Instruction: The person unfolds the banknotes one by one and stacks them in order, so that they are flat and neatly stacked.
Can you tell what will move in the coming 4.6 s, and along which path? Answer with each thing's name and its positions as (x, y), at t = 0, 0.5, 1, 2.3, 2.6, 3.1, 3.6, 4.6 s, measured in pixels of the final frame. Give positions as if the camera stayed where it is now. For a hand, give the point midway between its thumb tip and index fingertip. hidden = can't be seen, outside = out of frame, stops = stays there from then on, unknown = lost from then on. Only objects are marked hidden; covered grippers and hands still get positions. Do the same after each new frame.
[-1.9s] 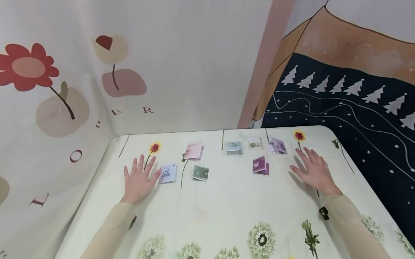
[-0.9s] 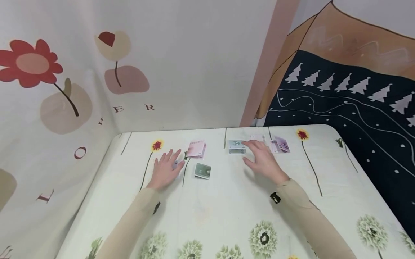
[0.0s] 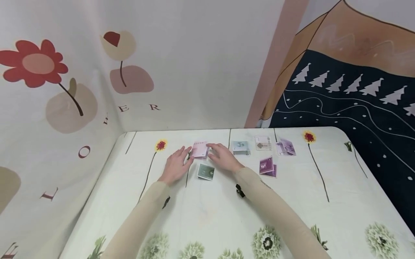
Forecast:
pink 100 banknote: (200, 150) (200, 152) (202, 154) (200, 150) (206, 150) (215, 153) (219, 161) (224, 171)
left hand: (186, 153) (186, 152) (190, 152) (187, 149) (192, 149) (200, 154) (205, 166) (217, 171)
right hand: (202, 150) (200, 154) (200, 156) (201, 153) (206, 151) (218, 153) (223, 160) (220, 167)

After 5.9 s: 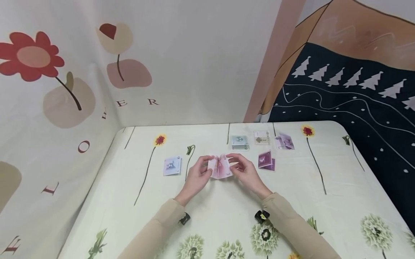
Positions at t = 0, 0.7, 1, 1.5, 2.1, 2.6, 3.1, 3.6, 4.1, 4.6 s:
pink 100 banknote: (220, 167) (218, 165) (219, 164) (222, 164) (225, 171) (230, 174) (230, 177) (229, 182) (227, 187) (228, 188)
left hand: (207, 164) (199, 165) (196, 164) (197, 167) (201, 173) (203, 176) (203, 179) (202, 184) (202, 187) (205, 189)
right hand: (224, 163) (228, 162) (232, 160) (237, 161) (239, 168) (243, 170) (245, 173) (244, 180) (245, 183) (241, 185)

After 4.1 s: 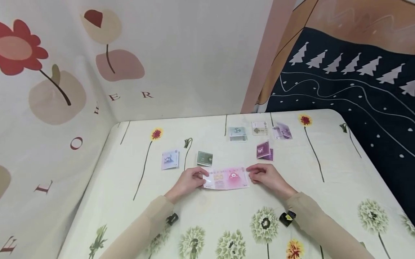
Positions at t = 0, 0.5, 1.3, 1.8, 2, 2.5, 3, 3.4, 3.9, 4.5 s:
left hand: (201, 180) (203, 182) (203, 183) (203, 181) (201, 179) (197, 173) (201, 166) (205, 159) (210, 149) (213, 138)
right hand: (244, 174) (240, 176) (240, 175) (241, 174) (241, 172) (245, 166) (252, 160) (249, 149) (244, 134) (238, 133)

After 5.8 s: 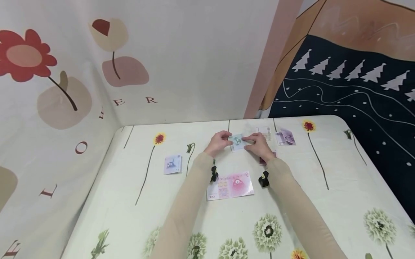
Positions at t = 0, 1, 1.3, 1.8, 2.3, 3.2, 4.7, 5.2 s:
pale blue-green 50 banknote: (237, 142) (237, 149) (237, 149) (236, 151) (234, 145) (227, 144) (228, 158) (226, 159)
left hand: (227, 139) (227, 144) (227, 144) (226, 147) (222, 143) (215, 144) (223, 155) (217, 154)
right hand: (239, 143) (237, 147) (237, 147) (237, 147) (235, 143) (232, 145) (222, 151) (224, 151)

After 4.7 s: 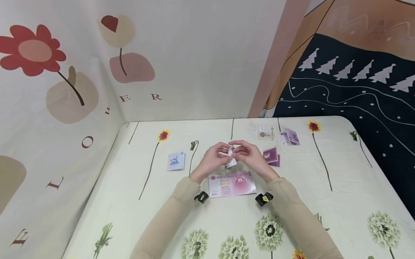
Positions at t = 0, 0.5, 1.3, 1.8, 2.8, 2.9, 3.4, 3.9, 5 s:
pale blue-green 50 banknote: (231, 156) (229, 158) (227, 155) (227, 155) (226, 156) (226, 157) (228, 164) (229, 174) (232, 184)
left hand: (226, 153) (221, 152) (209, 150) (205, 150) (200, 157) (200, 158) (202, 166) (203, 176) (207, 184)
right hand: (226, 149) (228, 149) (237, 148) (238, 151) (240, 153) (240, 154) (242, 162) (243, 170) (243, 179)

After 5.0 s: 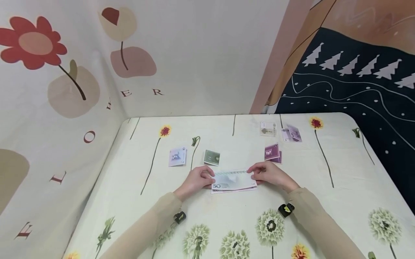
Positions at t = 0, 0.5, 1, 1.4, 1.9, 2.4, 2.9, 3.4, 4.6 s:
left hand: (209, 180) (208, 181) (208, 180) (208, 182) (207, 182) (205, 180) (196, 174) (184, 170) (158, 160)
right hand: (245, 175) (244, 175) (244, 175) (244, 175) (246, 173) (242, 168) (232, 164) (218, 163) (178, 157)

